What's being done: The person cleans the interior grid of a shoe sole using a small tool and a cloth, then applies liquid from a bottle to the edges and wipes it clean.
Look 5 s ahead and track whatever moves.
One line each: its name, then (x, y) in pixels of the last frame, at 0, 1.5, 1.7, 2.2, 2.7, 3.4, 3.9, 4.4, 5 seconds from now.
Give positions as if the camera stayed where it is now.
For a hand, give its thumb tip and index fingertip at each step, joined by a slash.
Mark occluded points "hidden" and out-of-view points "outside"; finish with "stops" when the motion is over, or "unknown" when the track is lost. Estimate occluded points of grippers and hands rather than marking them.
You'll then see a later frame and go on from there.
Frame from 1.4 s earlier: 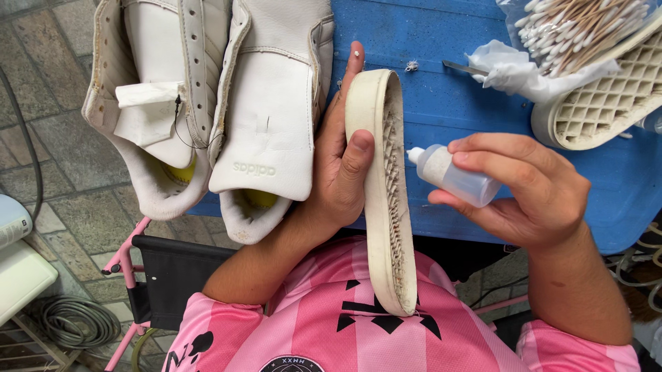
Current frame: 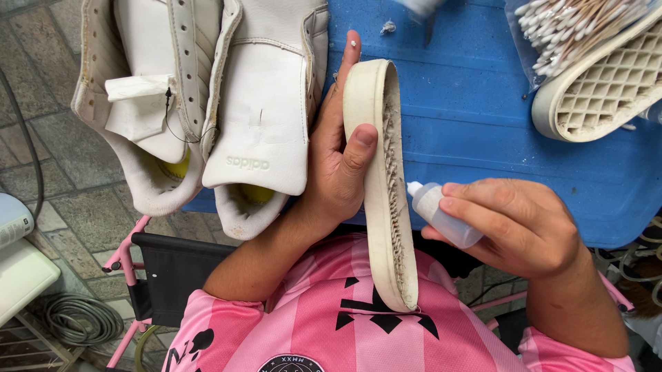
cream rubber shoe sole: (385, 186) (375, 186) (371, 191) (374, 166) (374, 169) (374, 174) stops
small plastic squeeze bottle: (445, 214) outside (441, 39) (439, 49) stops
white wiping cloth: (419, 6) (419, 6) (419, 6) (419, 6) (448, 75) (502, 199) (487, 253) (471, 226) (481, 236)
left hand: (367, 131)/(351, 59) (360, 135)/(348, 59) (363, 151)/(345, 73) (367, 172)/(325, 124) (374, 206)/(342, 148) (481, 217)/(474, 206) (478, 235)/(467, 221) (470, 230)/(463, 192) (464, 260)/(468, 229)
right hand: (427, 223)/(449, 197) (524, 51)/outside (449, 64)/(471, 4) outside outside (518, 208)/(537, 185) (503, 195)/(527, 182) (492, 205)/(506, 199) (463, 232)/(465, 208)

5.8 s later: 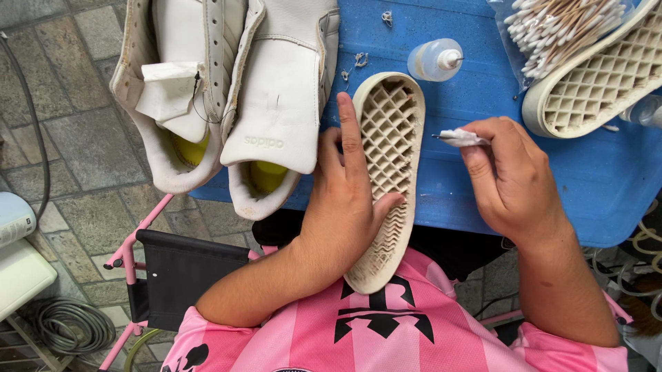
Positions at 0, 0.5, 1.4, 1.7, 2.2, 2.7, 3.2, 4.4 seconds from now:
cream rubber shoe sole: (387, 181) (380, 191) (371, 194) (389, 193) (361, 207) (361, 207) (395, 204) (394, 169)
small plastic squeeze bottle: (434, 60) (434, 60) (434, 60) (434, 60) (442, 55) outside stops
white wiping cloth: (462, 137) (421, 131) (413, 140) (415, 157) (416, 158) (408, 151) (419, 154) (418, 133)
left hand: (397, 197)/(332, 104) (371, 196)/(348, 107) (376, 149)/(353, 95) (381, 143)/(372, 87) (450, 84)/(451, 1) (428, 12)/outside (399, 132)/(365, 79) (401, 102)/(394, 66)
right hand: (469, 142)/(468, 133) (434, 132)/(435, 120) (428, 141)/(420, 128) (426, 153)/(417, 141) (423, 155)/(417, 145) (424, 153)/(413, 142) (431, 156)/(424, 144) (432, 120)/(421, 114)

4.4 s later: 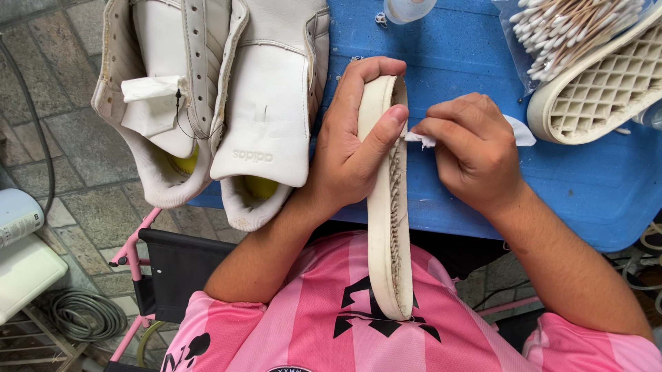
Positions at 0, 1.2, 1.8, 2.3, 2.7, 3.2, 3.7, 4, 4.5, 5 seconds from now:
white wiping cloth: (420, 138) (417, 151) (419, 133) (413, 153) (415, 166) (418, 170) (420, 159) (416, 171) stops
right hand: (434, 127)/(422, 122) (432, 138)/(417, 131) (437, 130)/(420, 122) (429, 142)/(413, 134) (429, 154)/(414, 146) (431, 158)/(415, 151) (434, 153)/(418, 146) (432, 158)/(415, 151) (432, 160)/(414, 155) (425, 167)/(414, 158)

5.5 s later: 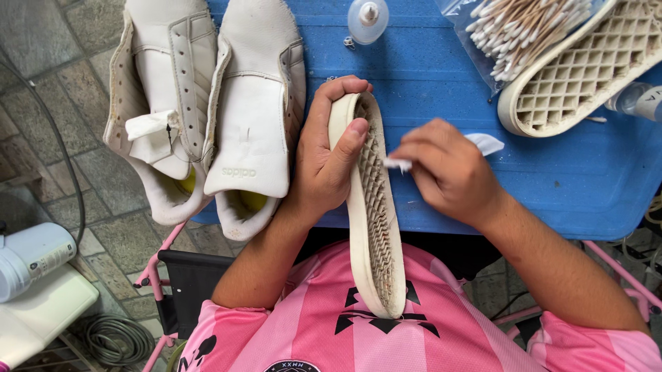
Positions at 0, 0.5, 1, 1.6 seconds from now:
white wiping cloth: (398, 164) (395, 157) (396, 156) (397, 178)

